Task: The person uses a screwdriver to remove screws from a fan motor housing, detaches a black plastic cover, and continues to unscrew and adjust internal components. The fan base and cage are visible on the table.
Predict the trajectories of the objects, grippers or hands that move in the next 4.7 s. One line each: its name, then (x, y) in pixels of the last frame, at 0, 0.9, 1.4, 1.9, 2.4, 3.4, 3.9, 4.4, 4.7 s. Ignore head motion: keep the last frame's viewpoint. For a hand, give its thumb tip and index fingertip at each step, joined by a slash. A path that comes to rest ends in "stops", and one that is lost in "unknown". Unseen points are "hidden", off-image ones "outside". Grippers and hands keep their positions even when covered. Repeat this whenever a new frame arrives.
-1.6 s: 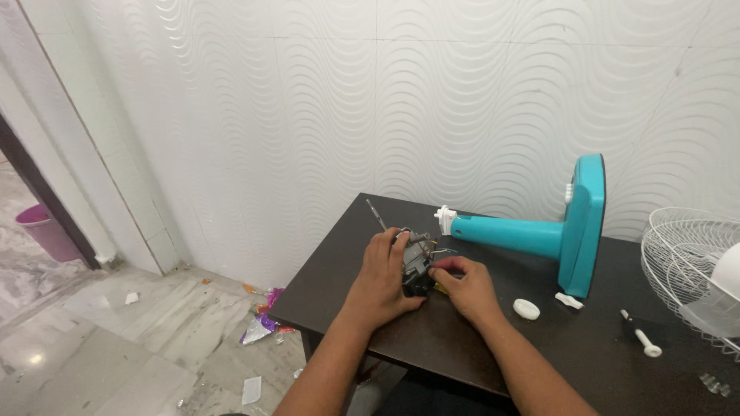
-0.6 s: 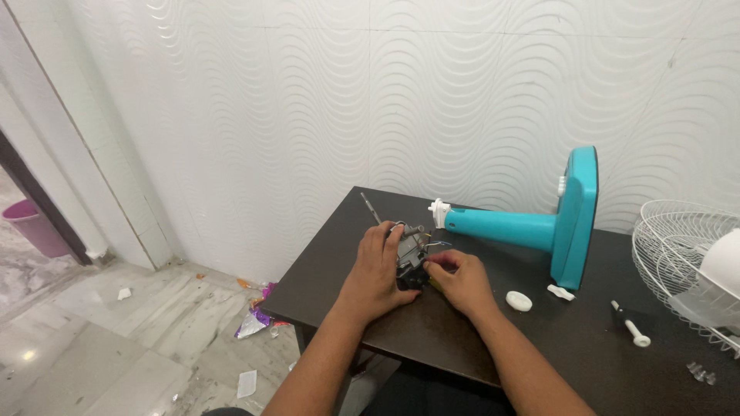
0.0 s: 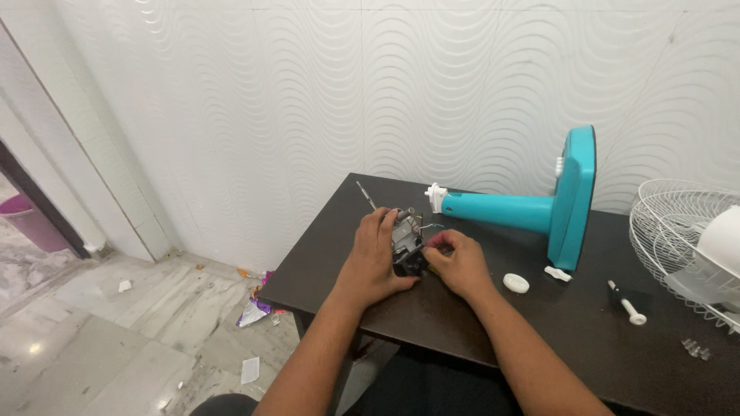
metal fan motor: (402, 232) (392, 231) (385, 228) (378, 224) (378, 223) (379, 224) (381, 224) (391, 227) (397, 229)
black plastic cover: (410, 262) (408, 255) (401, 250) (397, 244) (397, 244) (397, 244) (398, 244) (403, 251) (406, 254)
left hand: (414, 281)/(395, 210) (416, 276)/(375, 205) (412, 268)/(366, 200) (408, 263)/(356, 199) (409, 263)/(357, 200) (410, 264)/(356, 201) (410, 263)/(357, 201) (412, 273)/(376, 200) (411, 275)/(386, 204)
right hand: (426, 249)/(431, 247) (427, 247)/(428, 246) (437, 257)/(442, 251) (445, 233)/(451, 238) (442, 236)/(441, 248) (437, 236)/(437, 239) (434, 245)/(434, 239) (433, 258)/(432, 253) (422, 246)/(426, 243)

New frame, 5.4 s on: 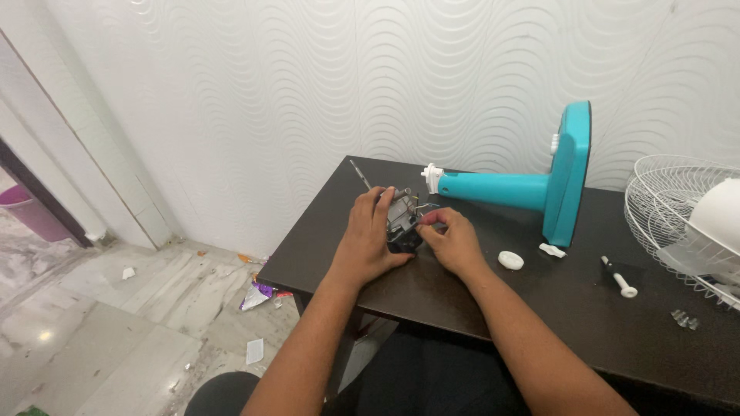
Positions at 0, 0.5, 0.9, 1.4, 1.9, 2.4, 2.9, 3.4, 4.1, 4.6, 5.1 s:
metal fan motor: (398, 214) (395, 213) (390, 210) (388, 202) stops
left hand: (409, 258)/(391, 188) (413, 258)/(382, 183) (413, 257)/(370, 181) (414, 254)/(400, 198) (411, 253)/(408, 221) (412, 255)/(405, 225) stops

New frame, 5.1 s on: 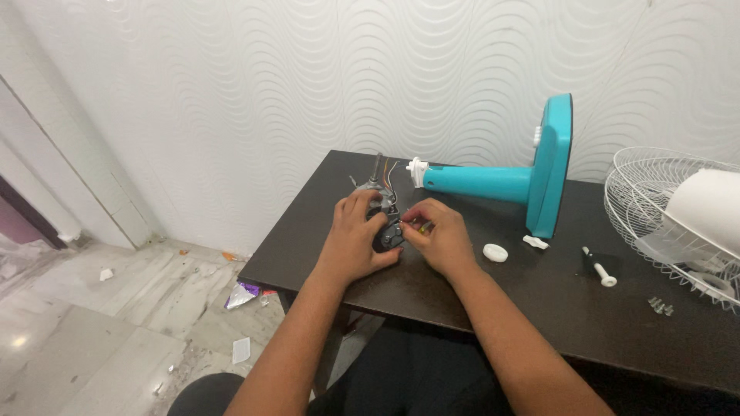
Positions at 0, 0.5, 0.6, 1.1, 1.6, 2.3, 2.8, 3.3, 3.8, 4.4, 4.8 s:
right hand: (402, 228)/(406, 220) (404, 225)/(409, 221) (404, 226)/(409, 220) (406, 223)/(405, 221) (402, 223)/(407, 225) (406, 220)/(411, 217) (595, 287)/(599, 285) (697, 323)/(708, 317) (681, 322)/(689, 312) (547, 296)/(554, 294) (385, 260)/(376, 200)

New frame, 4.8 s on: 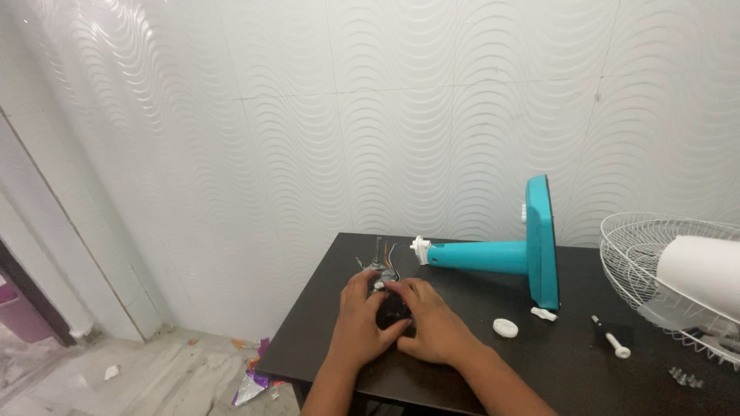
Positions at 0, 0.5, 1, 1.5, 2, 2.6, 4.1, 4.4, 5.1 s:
black plastic cover: (393, 311) (418, 302) (427, 296) (423, 279) (443, 276) (454, 283) (464, 294) (458, 298) (524, 325)
left hand: (405, 323)/(389, 292) (394, 300)/(389, 292) (372, 304)/(374, 295) (372, 301)/(362, 271) (365, 298)/(358, 269) (369, 287)/(354, 272) (380, 296)/(352, 272) (381, 297)/(354, 269) (379, 298)/(364, 269)
right hand: (401, 339)/(388, 280) (418, 318)/(413, 283) (428, 313)/(420, 278) (421, 298)/(422, 263) (444, 278)/(445, 260) (449, 284)/(460, 267) (468, 294)/(459, 277) (465, 306)/(453, 291) (529, 338)/(518, 314)

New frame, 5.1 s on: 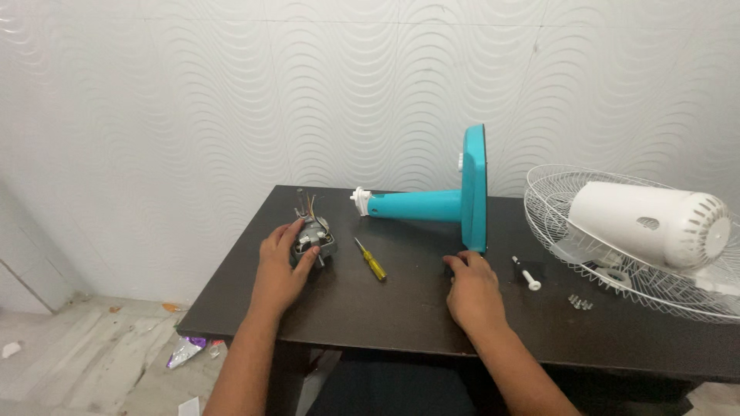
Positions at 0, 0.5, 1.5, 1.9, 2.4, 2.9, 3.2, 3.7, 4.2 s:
yellow screwdriver: (370, 260) (370, 260) (371, 234) (372, 245) (373, 242) (371, 243) (376, 239) (360, 251) (358, 255)
black plastic cover: (453, 268) (479, 280) stops
left hand: (315, 250)/(300, 222) (303, 252)/(302, 223) (299, 235)/(281, 223) (305, 247)/(287, 222) (287, 243)/(271, 224) (308, 246)/(283, 222) (293, 245)/(271, 225) (289, 239)/(288, 252) (319, 250)/(313, 271)
right hand: (457, 279)/(449, 258) (408, 280)/(415, 254) (373, 240)/(375, 238) (367, 243)/(371, 239) (366, 240)/(372, 236) (365, 243)/(372, 236) (372, 238)/(379, 235) (361, 248)/(364, 247) (355, 254)/(360, 251)

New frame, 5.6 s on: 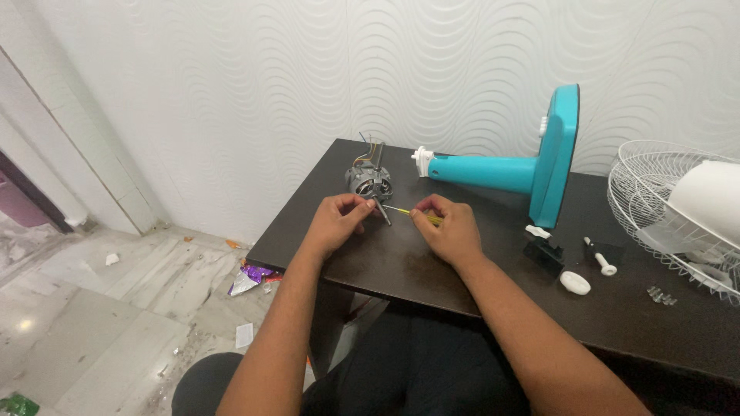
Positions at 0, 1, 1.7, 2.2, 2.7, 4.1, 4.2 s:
left hand: (373, 204)/(375, 212) (369, 202)/(364, 219) (351, 189)/(357, 200) (363, 192)/(369, 214) (338, 181)/(353, 198) (361, 190)/(370, 211) (359, 188)/(367, 208)

